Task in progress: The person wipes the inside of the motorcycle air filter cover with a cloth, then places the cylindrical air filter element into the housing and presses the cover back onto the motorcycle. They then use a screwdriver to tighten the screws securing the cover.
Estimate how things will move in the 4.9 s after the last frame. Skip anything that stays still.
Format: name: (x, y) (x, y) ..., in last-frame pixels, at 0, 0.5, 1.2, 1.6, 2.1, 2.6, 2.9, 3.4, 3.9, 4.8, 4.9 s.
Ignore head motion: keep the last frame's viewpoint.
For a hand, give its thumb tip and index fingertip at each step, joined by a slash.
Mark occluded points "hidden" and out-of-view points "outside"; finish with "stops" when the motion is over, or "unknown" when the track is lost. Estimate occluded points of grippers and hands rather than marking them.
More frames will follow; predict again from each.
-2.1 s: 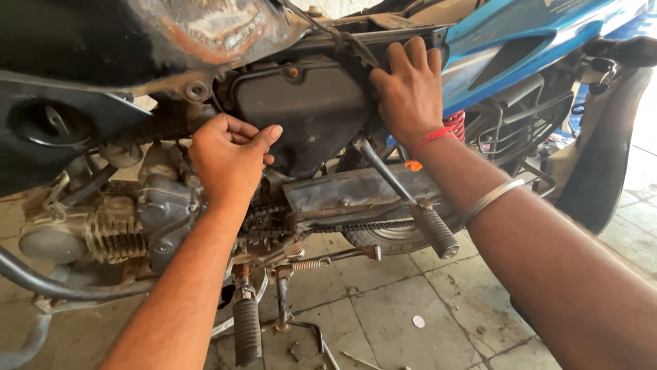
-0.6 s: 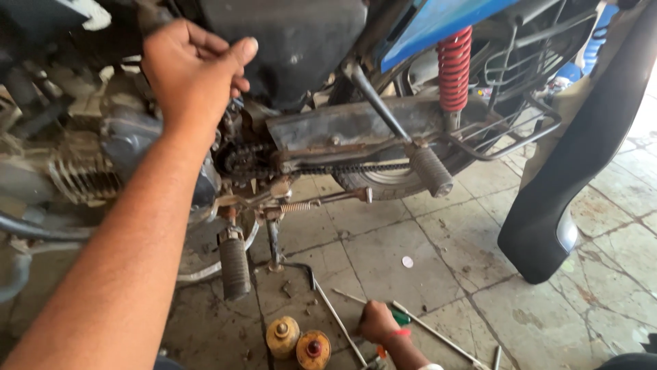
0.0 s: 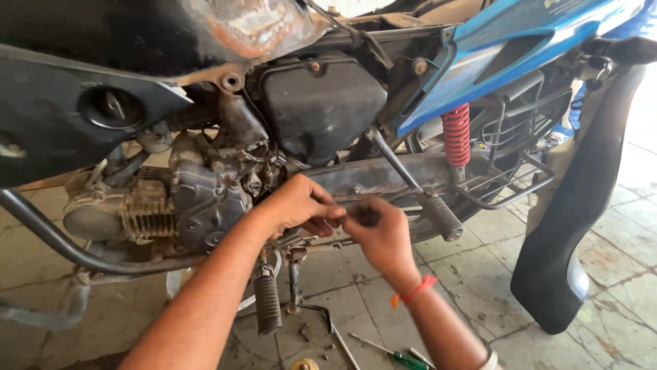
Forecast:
small metal screw: (343, 217) (342, 205) (345, 205) (343, 203) (344, 205) (291, 160) (285, 158) (280, 155) (279, 155) (319, 187) (324, 187)
left hand: (342, 211)/(338, 214) (337, 203)/(336, 202) (339, 197)/(340, 197) (341, 201)/(343, 197) (338, 200)/(338, 200) (290, 164)/(289, 163) (284, 160)/(284, 163) (281, 157)/(280, 159) (279, 156)/(280, 159) (312, 181)/(312, 181) (318, 182)/(317, 183)
right hand: (349, 217)/(352, 215) (348, 210)/(351, 200) (347, 206)/(348, 199) (346, 208)/(347, 199) (342, 208)/(345, 199) (325, 208)/(327, 198) (323, 204)/(325, 197) (320, 201)/(322, 196) (319, 202)/(320, 198) (321, 193)/(326, 186) (325, 192)/(328, 185)

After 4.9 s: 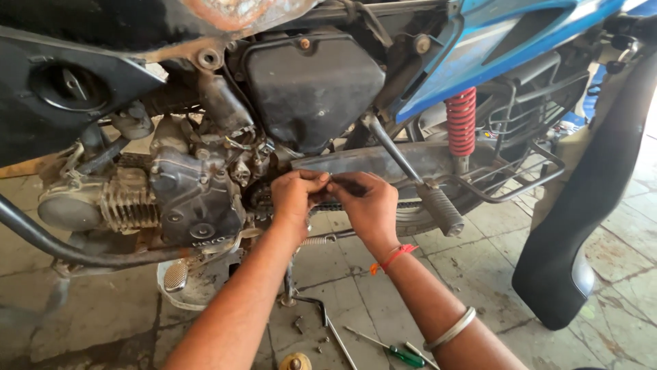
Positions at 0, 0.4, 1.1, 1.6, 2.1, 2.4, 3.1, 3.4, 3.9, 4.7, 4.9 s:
small metal screw: (330, 181) (338, 179) (367, 215) (345, 191) (323, 164) (296, 148) (272, 146) stops
left hand: (323, 175)/(322, 176) (329, 171)/(329, 169) (354, 208)/(356, 208) (343, 282)/(344, 276) (288, 156)/(290, 159) (272, 149)/(276, 147) (267, 150)/(269, 151) stops
right hand: (331, 187)/(334, 179) (341, 184)/(344, 174) (376, 215)/(372, 207) (397, 226)/(393, 218) (326, 174)/(331, 168) (296, 155)/(301, 152) (272, 154)/(277, 146) (272, 148)/(279, 142) stops

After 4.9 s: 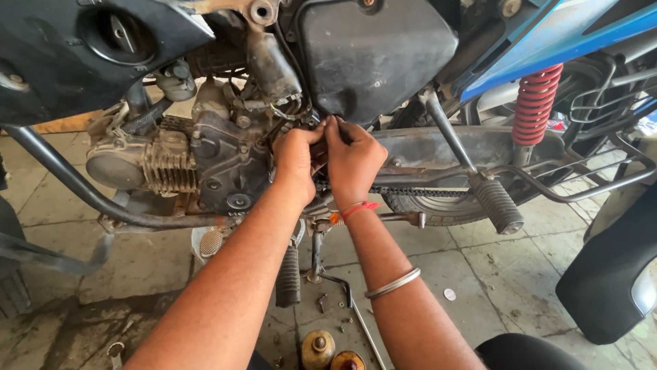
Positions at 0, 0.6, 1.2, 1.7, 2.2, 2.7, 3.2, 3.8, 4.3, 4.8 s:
green-handled screwdriver: (377, 316) (377, 316) (377, 316) (377, 316) (377, 316) (377, 316) (377, 316) (377, 316) (377, 316) (414, 337)
small metal screw: (331, 117) (333, 117) (336, 124) (341, 128) (337, 123) (332, 117) (333, 116) (332, 115) hidden hidden
left hand: (321, 126)/(323, 124) (324, 125)/(328, 129) (329, 124)/(329, 120) (333, 125)/(332, 126) (332, 121)/(325, 135) (323, 119)/(323, 123) (326, 117)/(327, 125) (325, 116)/(328, 127) (330, 119)/(333, 125) (338, 116)/(340, 121)
right hand: (331, 117)/(337, 119) (339, 116)/(331, 124) (340, 128)/(332, 128) (344, 129)/(343, 132) (338, 132)/(341, 124) (334, 124)/(336, 119) (336, 120)/(340, 116) (336, 117)/(340, 124) (370, 170)/(393, 183) (420, 352)/(422, 332)

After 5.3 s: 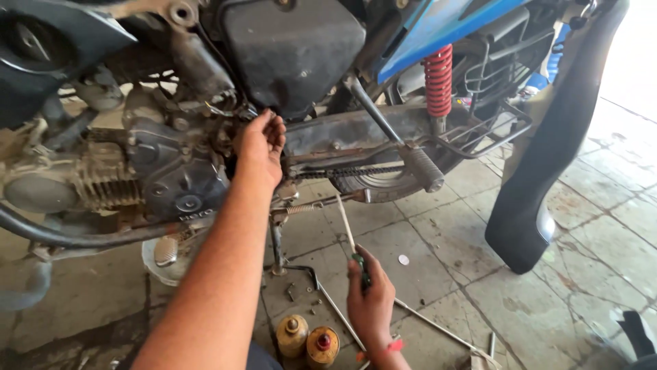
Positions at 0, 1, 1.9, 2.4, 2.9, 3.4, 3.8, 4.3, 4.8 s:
green-handled screwdriver: (352, 245) (282, 158) (278, 150) (282, 161) (288, 159) (292, 162) (286, 161) (273, 166) (274, 165)
left hand: (269, 111)/(271, 116) (262, 111)/(268, 116) (261, 110)/(262, 112) (264, 114)/(266, 114) (271, 124)/(276, 125) (279, 122)/(284, 127) stops
right hand: (353, 262)/(359, 247) (297, 164)/(295, 158) (272, 166)/(286, 153) (283, 161)/(292, 162) (292, 162)/(287, 177) (300, 162)/(285, 184) (290, 163)/(299, 180) (274, 165)/(284, 181) (297, 160)/(279, 177)

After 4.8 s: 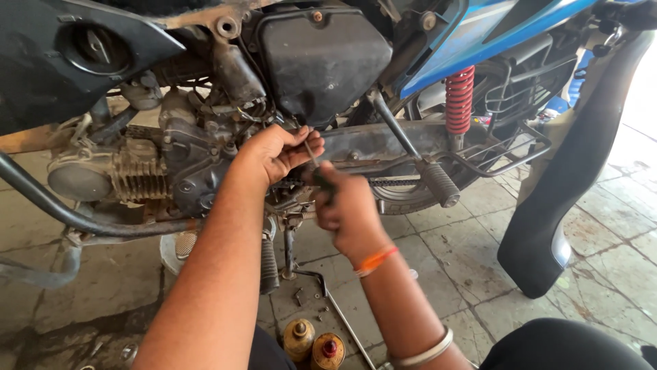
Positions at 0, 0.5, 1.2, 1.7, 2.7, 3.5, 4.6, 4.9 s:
right hand: (326, 164)/(307, 180) (320, 164)/(308, 183) (327, 160)/(309, 181) (314, 164)/(326, 178) (314, 162)/(312, 177) (319, 158)/(304, 182) (316, 164)/(319, 179) (322, 160)/(315, 180)

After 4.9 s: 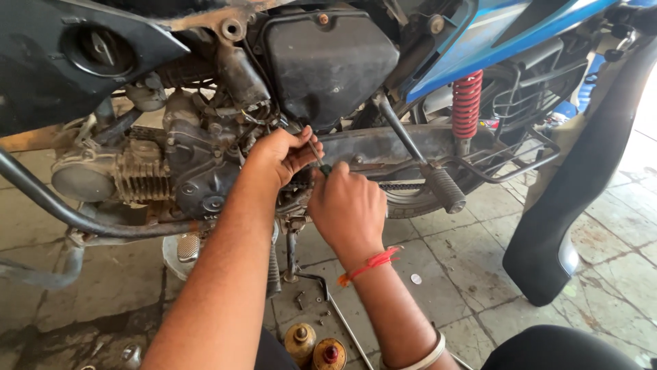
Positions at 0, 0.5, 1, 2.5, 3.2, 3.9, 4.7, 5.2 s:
green-handled screwdriver: (322, 166) (321, 163) (326, 164) (322, 167) (327, 165) (318, 169) (376, 164) (379, 167)
left hand: (308, 131)/(312, 134) (310, 127)/(312, 129) (314, 129)/(313, 129) (297, 134)/(300, 130) (302, 135)/(301, 129) (297, 133)/(299, 128) (354, 139)/(352, 140) (365, 133)/(360, 132)
right hand: (334, 162)/(326, 182) (325, 159)/(316, 178) (315, 170)/(334, 175) (309, 175)/(318, 173) (324, 166)/(319, 167) (324, 168)/(319, 173) (374, 167)/(377, 162) (378, 168)/(380, 160)

